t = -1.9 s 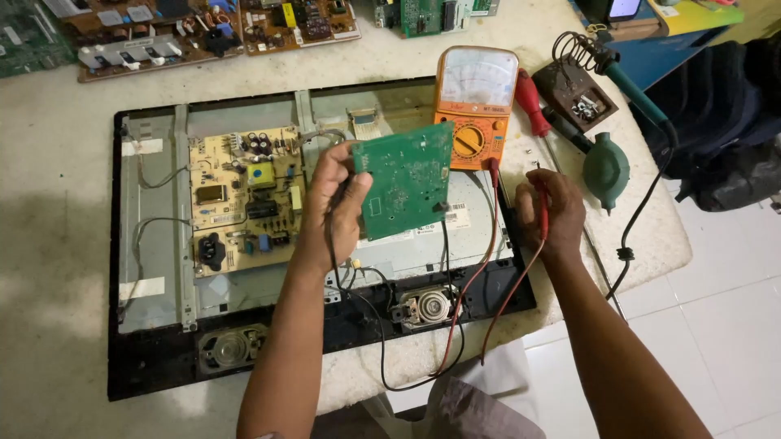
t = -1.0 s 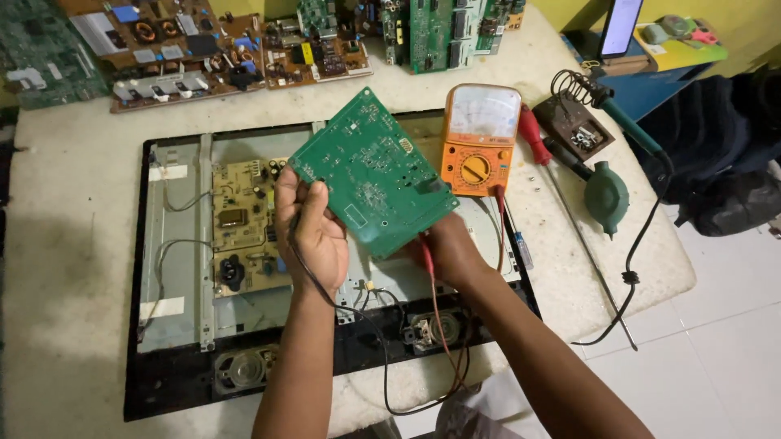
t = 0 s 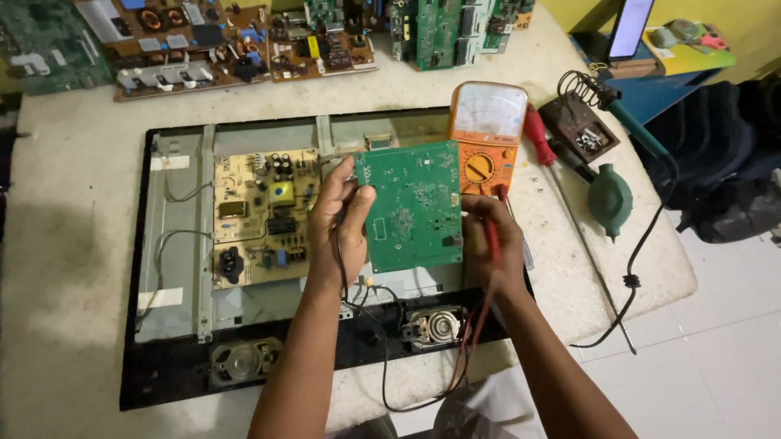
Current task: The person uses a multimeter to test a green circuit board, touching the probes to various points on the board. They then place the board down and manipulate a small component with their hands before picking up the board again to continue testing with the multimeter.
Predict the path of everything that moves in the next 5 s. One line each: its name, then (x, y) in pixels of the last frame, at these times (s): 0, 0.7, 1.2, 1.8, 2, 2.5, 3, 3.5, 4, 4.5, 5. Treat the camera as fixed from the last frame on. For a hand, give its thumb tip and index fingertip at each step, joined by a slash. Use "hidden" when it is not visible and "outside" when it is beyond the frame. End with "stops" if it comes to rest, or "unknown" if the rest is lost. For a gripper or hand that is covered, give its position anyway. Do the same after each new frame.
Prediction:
red multimeter probe: (492, 238) (486, 255) stops
right hand: (467, 219)/(459, 207) (444, 246)/(450, 225) stops

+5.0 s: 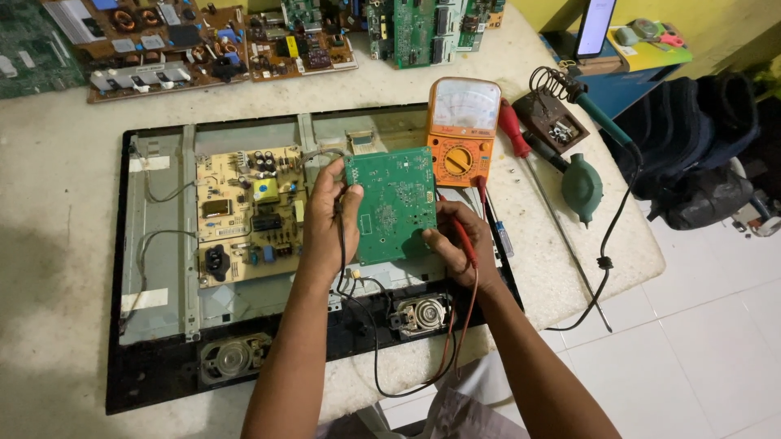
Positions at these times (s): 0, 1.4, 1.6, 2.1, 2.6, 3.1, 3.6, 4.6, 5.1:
green circuit board: (393, 205) (393, 203) (393, 203) (396, 205) (395, 206) (395, 205) (395, 204) (412, 229) (413, 236)
red multimeter probe: (465, 240) (466, 241) (466, 241) (466, 241) (467, 243) (466, 242) (466, 242) (473, 259) (470, 263)
black multimeter probe: (339, 206) (336, 207) (337, 206) (339, 207) (339, 208) (339, 207) (339, 204) (359, 224) (365, 232)
left hand: (354, 187)/(346, 163) (355, 190)/(347, 157) (355, 188)/(345, 157) (358, 189)/(344, 158) (358, 189)/(345, 159) (357, 188)/(345, 158) (356, 189)/(343, 159) (382, 209)/(369, 189) (385, 220)/(370, 201)
right hand: (427, 234)/(431, 216) (428, 233)/(433, 216) (427, 234)/(433, 216) (429, 234)/(432, 216) (429, 233)/(432, 217) (428, 233)/(431, 216) (429, 233)/(432, 215) (445, 244)/(452, 233) (444, 246)/(454, 234)

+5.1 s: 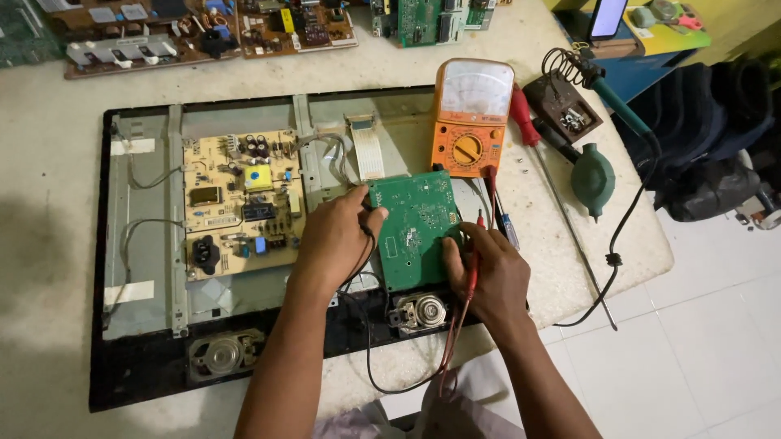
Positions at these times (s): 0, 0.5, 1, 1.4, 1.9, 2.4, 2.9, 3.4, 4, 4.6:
red multimeter probe: (475, 260) (487, 285) (459, 272) (437, 270) (433, 263) (433, 265) (434, 264) (434, 264) (431, 267) (426, 262)
black multimeter probe: (365, 224) (338, 227) (374, 238) (356, 211) (358, 216) (355, 225) stops
left hand: (386, 212)/(370, 192) (369, 200)/(392, 197) (410, 247)/(417, 226) (373, 212)/(376, 204) (381, 218)/(381, 210) (378, 222)/(380, 211) (376, 221)/(379, 211) (377, 224)/(381, 214) (377, 221)/(377, 212) (372, 218)/(375, 206)
right hand: (448, 241)/(458, 229) (461, 242)/(466, 223) (416, 252)/(415, 239) (424, 255)/(413, 237) (412, 251)/(411, 232) (409, 250)/(407, 232) (412, 251)/(408, 233) (411, 252)/(406, 232) (411, 253)/(407, 235) (404, 247)/(402, 229)

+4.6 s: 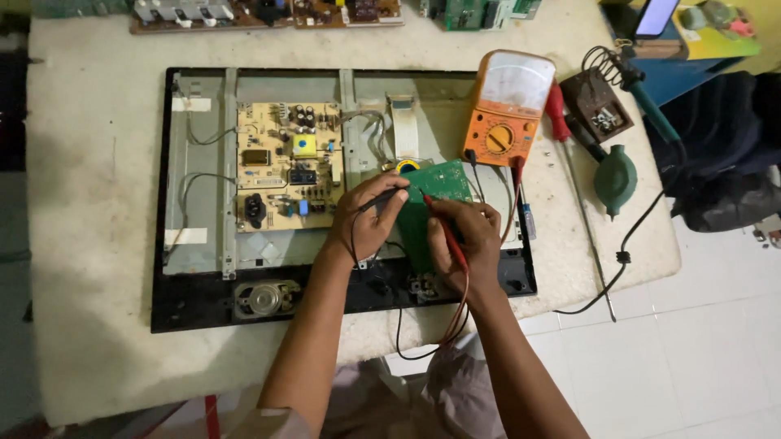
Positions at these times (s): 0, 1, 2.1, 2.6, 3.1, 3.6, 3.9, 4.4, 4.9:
red multimeter probe: (449, 237) (445, 236) (447, 236) (449, 235) (447, 236) (448, 235) (453, 234) (464, 228) (470, 231)
black multimeter probe: (382, 198) (386, 193) (396, 190) (396, 189) (395, 190) (395, 190) (393, 183) (406, 168) (414, 181)
left hand: (403, 192)/(407, 181) (406, 188)/(410, 179) (418, 183)/(420, 175) (418, 182)/(422, 176) (417, 184)/(420, 178) (418, 186)/(419, 177) (418, 178)/(422, 177) (427, 166)/(433, 163) (434, 176)/(436, 170)
right hand: (431, 221)/(431, 205) (429, 218)/(430, 206) (436, 217)/(436, 203) (436, 215)/(436, 204) (435, 216)/(436, 206) (434, 217)/(436, 205) (440, 213)/(443, 204) (454, 210)/(453, 197) (459, 212)/(459, 199)

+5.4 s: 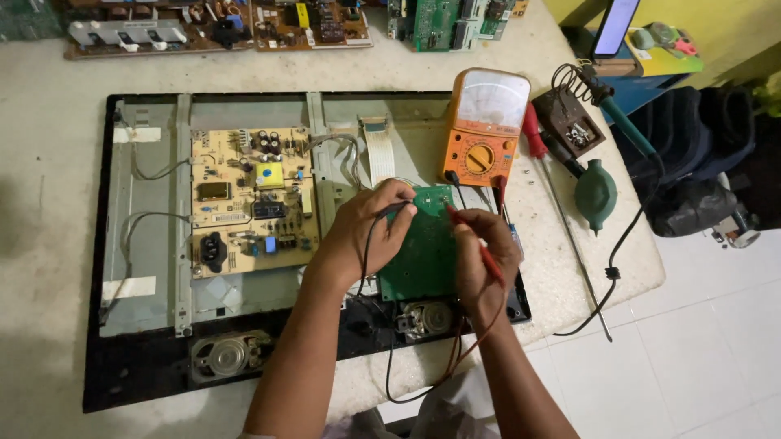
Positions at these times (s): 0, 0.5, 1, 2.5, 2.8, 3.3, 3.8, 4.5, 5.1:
red multimeter probe: (481, 250) (461, 252) stops
right hand: (462, 224)/(459, 213) (447, 234)/(443, 221) stops

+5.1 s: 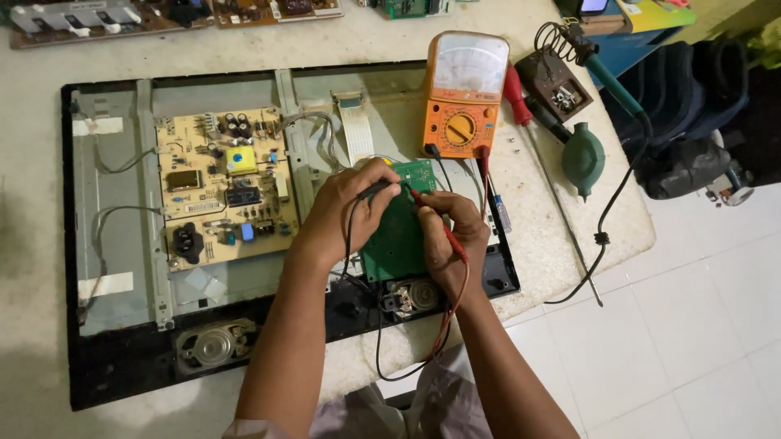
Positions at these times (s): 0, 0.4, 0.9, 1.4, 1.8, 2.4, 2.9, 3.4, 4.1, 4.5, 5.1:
green circuit board: (398, 221) (398, 221) (398, 221) (432, 189) (436, 172) (386, 96) (357, 73) (361, 78) (361, 78) (361, 78) (367, 75)
red multimeter probe: (443, 228) (447, 227) (477, 227) (499, 217) (487, 228) (473, 168) (439, 171) (401, 174) (433, 354) (505, 319) (508, 216)
black multimeter probe: (375, 188) (376, 184) (343, 174) (353, 174) (371, 184) (241, 200) (256, 335) (207, 365) (377, 362) (474, 274) (508, 209)
left hand: (397, 186)/(395, 183) (395, 179)/(397, 176) (355, 154)/(365, 163) (375, 159)/(387, 152) (384, 178)/(385, 164) (265, 177)/(263, 172) (278, 324)/(277, 324) (222, 345)/(232, 325) (382, 349)/(393, 316) (397, 301)/(414, 279) (347, 93)/(328, 70)
right hand: (424, 210)/(422, 199) (431, 204)/(428, 192) (452, 200)/(459, 183) (471, 201)/(480, 183) (449, 205)/(471, 191) (423, 134)/(422, 131) (389, 80)/(394, 91) (372, 131)/(369, 131) (383, 351)/(374, 299) (465, 299)/(466, 249) (542, 210)/(530, 165)

